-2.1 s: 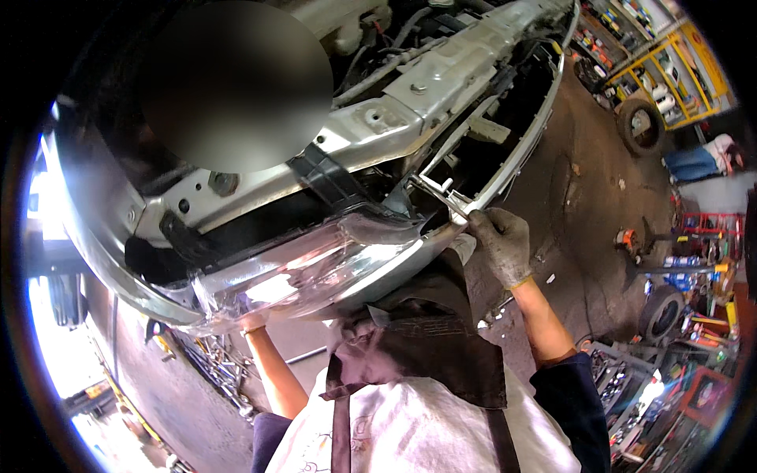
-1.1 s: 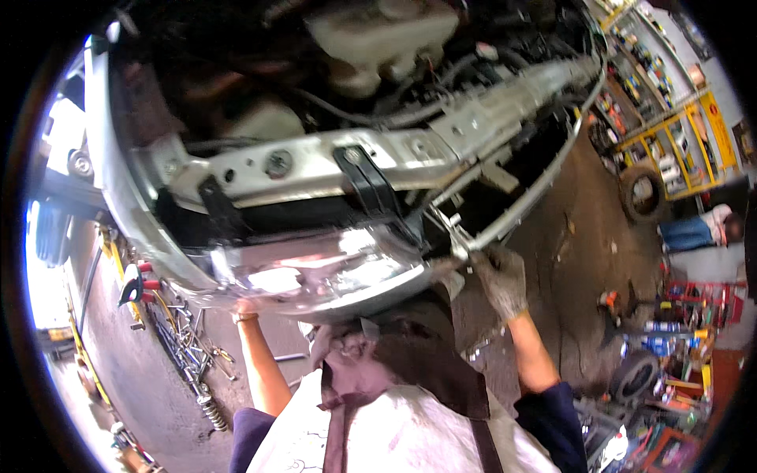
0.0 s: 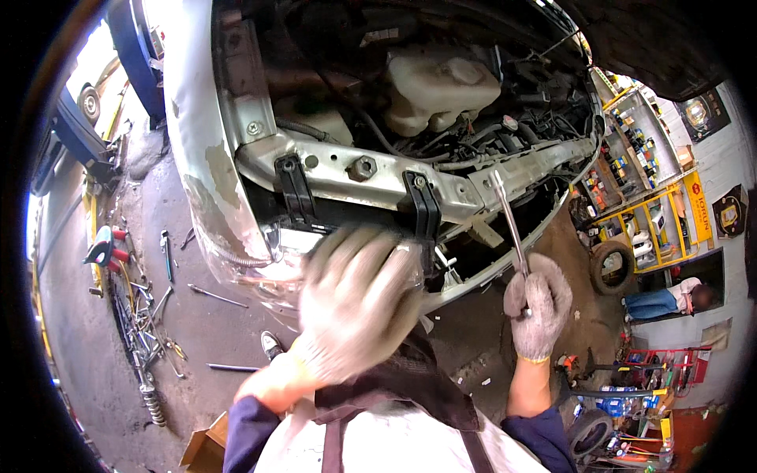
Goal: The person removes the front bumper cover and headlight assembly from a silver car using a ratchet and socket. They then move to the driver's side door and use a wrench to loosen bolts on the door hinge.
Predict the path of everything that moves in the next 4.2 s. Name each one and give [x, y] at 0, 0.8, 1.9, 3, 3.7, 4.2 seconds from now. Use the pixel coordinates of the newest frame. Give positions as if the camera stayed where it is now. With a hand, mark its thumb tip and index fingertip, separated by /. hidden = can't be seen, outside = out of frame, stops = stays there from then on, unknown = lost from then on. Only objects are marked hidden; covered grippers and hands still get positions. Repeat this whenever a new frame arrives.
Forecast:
chrome ratchet with extension and socket: [517, 242] [502, 221] [532, 154] [499, 119] [501, 109] [534, 145]
clear headlight assembly: [302, 263] [317, 268] [310, 261] [299, 268] stops
left hand: [409, 291]/[406, 250] [428, 220]/[407, 223] [425, 231]/[404, 231] [420, 230]/[404, 221] [413, 226]/[409, 217] [411, 232]/[410, 219]
right hand: [534, 276]/[524, 262] [527, 241]/[521, 220] [595, 148]/[518, 126] [505, 141]/[514, 82] [500, 118]/[534, 134] [565, 106]/[536, 85]

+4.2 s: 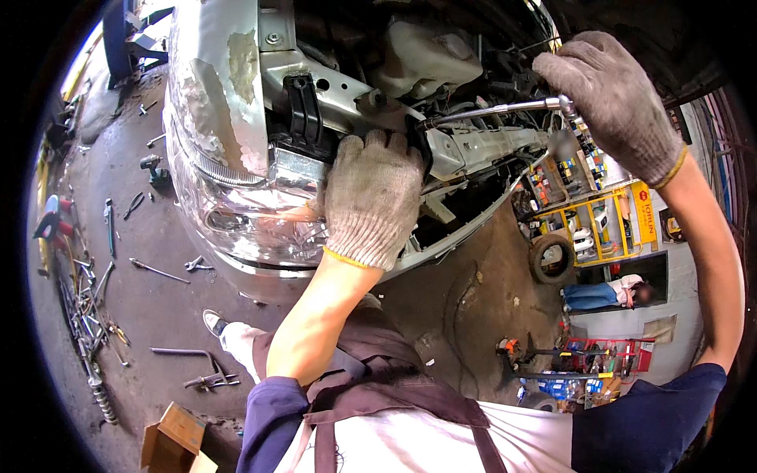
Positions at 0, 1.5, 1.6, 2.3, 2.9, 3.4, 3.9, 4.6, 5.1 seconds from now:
chrome ratchet with extension and socket: [538, 105] [533, 83] [535, 81] [549, 156] [452, 88] [467, 109] [409, 176] [409, 154] [417, 151]
clear headlight assembly: [287, 207] [314, 191] [313, 189] [342, 182] [283, 211] [297, 212] [344, 187] [345, 215] [340, 226]
left hand: [403, 177]/[402, 165] [407, 180]/[388, 172] [407, 179]/[388, 172] [431, 232]/[440, 205] [381, 230]/[371, 225] [403, 221]/[393, 216] [426, 163]/[404, 158] [392, 149]/[370, 139] [384, 128]/[368, 139]
right hand: [565, 82]/[551, 60] [568, 66]/[533, 50] [567, 66]/[533, 50] [588, 169]/[561, 149] [489, 111]/[473, 113] [499, 124]/[481, 127] [445, 183]/[418, 181] [438, 166]/[419, 168] [440, 162]/[418, 162]

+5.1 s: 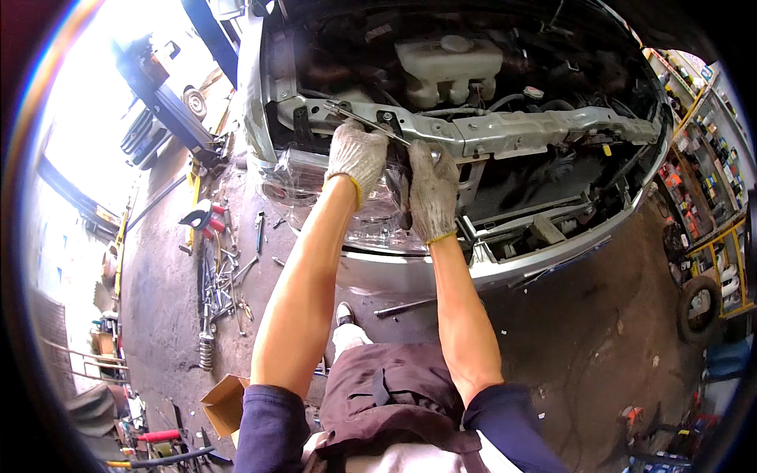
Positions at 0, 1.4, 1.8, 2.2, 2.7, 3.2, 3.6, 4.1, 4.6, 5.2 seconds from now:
chrome ratchet with extension and socket: [396, 137] [391, 167] [391, 169] [403, 174] [442, 99] [401, 57] [382, 59] [370, 63] [405, 46] [372, 60]
clear headlight assembly: [343, 201] [302, 175] [295, 177] [341, 220] [310, 189] stops
left hand: [383, 129]/[378, 141] [373, 150]/[364, 165] [382, 141]/[358, 150] [370, 145]/[352, 151] [375, 147]/[369, 127] [409, 122]/[401, 107] [413, 123]/[408, 106] [409, 119]/[407, 108] [411, 123]/[409, 105] [403, 125]/[405, 105]
right hand: [414, 141]/[414, 149] [398, 186]/[395, 159] [401, 187]/[396, 165] [425, 195]/[418, 183] [456, 104]/[468, 95] [425, 60]/[397, 23] [409, 36]/[370, 16] [371, 42]/[370, 21] [411, 39]/[422, 28] [372, 41]/[374, 23]

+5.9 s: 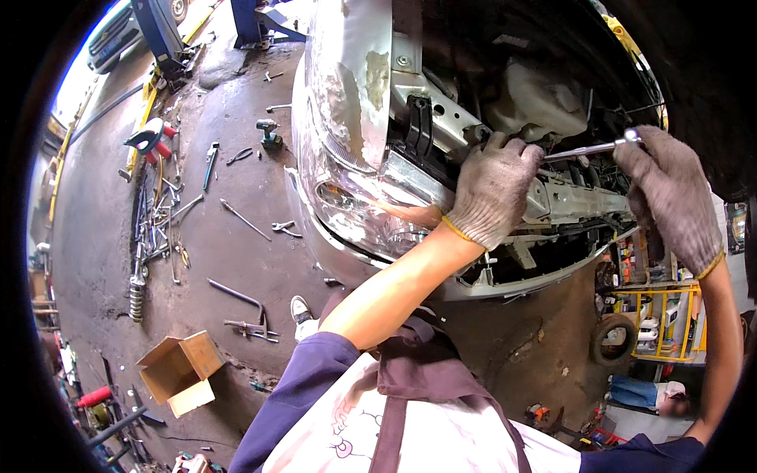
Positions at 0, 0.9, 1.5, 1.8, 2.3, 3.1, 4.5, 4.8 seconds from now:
chrome ratchet with extension and socket: [601, 148] [587, 166] [573, 163] [571, 168] [582, 165] [589, 162] [337, 346] [228, 345]
clear headlight assembly: [378, 201] [378, 201] [378, 192] [370, 185] [368, 181] [366, 196] [330, 157] [330, 157]
left hand: [519, 175]/[533, 158] [518, 178]/[529, 156] [483, 221]/[482, 192] [482, 226]/[484, 196] [478, 228]/[487, 189] [321, 145]/[318, 119] [315, 156]/[319, 108] [297, 211]/[316, 145]
right hand: [620, 162]/[631, 168] [596, 180]/[609, 157] [598, 136]/[613, 150] [588, 170]/[617, 175] [601, 130]/[620, 143] [623, 130]/[639, 153] [389, 346]/[357, 367] [245, 358]/[215, 364]

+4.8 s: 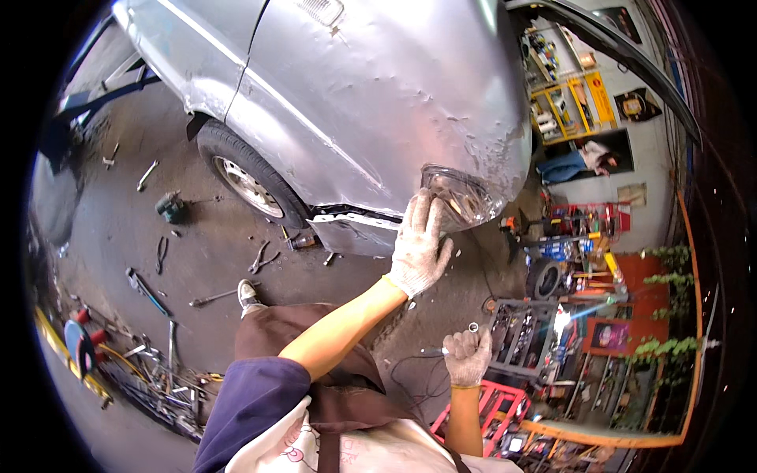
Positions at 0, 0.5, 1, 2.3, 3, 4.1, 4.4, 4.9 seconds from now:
chrome ratchet with extension and socket: [466, 336] [369, 418] [321, 448] [248, 381] [250, 381] hidden hidden hidden
left hand: [445, 241]/[436, 196] [399, 298]/[411, 265] [368, 270]/[386, 235] [359, 199]/[386, 190] [381, 188]/[412, 182] [429, 205]/[456, 229] [429, 230]/[455, 233] [398, 201]/[423, 226]
right hand: [484, 325]/[478, 347] [382, 414]/[369, 428] [340, 452]/[325, 461] [268, 408]/[249, 413] [268, 410]/[245, 411] [213, 356]/[216, 357] [218, 364]/[206, 363] [224, 371]/[229, 374]

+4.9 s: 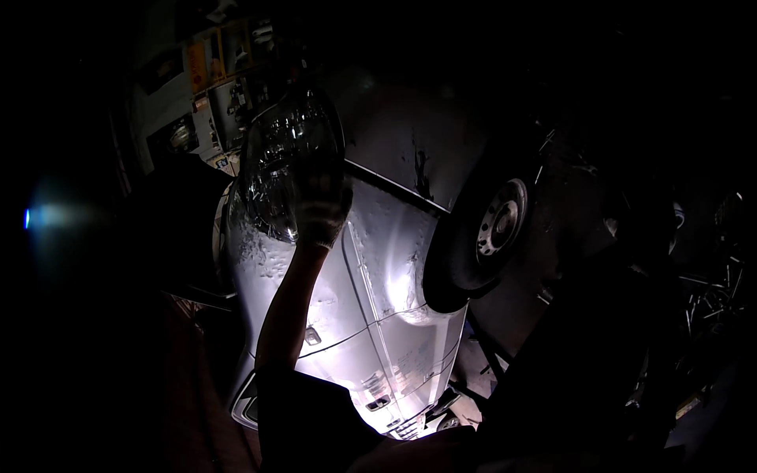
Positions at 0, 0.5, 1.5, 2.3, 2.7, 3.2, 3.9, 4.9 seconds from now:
chrome ratchet with extension and socket: hidden hidden outside [364, 18] [376, 14] [406, 10] [432, 15] outside
silver front bumper cover: [396, 136] [391, 111] [415, 96] [378, 93] [390, 112] [396, 123] [385, 130] [398, 126]
left hand: [349, 189]/[338, 156] [375, 177]/[355, 142] [429, 164]/[414, 187] [380, 143]/[382, 172] [377, 154]/[394, 177] [381, 161]/[392, 176] [380, 168]/[390, 177] [434, 211]/[449, 213]
right hand: [654, 278]/[664, 266] [712, 186]/[710, 199] outside [344, 25]/[346, 3] [356, 35]/[346, 19] [391, 54]/[384, 30] [425, 55]/[416, 32] [424, 36]/[415, 14]

